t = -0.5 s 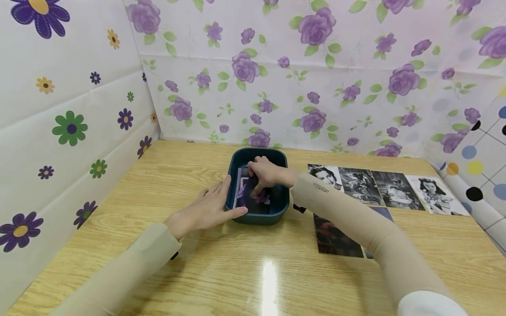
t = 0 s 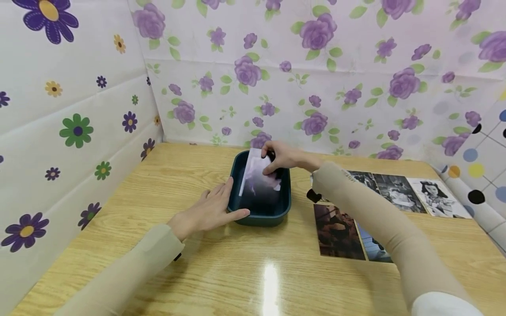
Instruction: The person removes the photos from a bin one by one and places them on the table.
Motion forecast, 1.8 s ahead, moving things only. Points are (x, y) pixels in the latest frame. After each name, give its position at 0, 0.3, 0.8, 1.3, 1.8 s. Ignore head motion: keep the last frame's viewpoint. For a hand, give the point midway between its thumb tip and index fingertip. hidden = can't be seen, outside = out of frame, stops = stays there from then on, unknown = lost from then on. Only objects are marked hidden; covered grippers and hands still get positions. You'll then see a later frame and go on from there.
dark purple photo: (261, 177) (295, 166) (380, 185) (443, 234) (434, 239)
right hand: (261, 164) (292, 155) (372, 169) (424, 208) (418, 218)

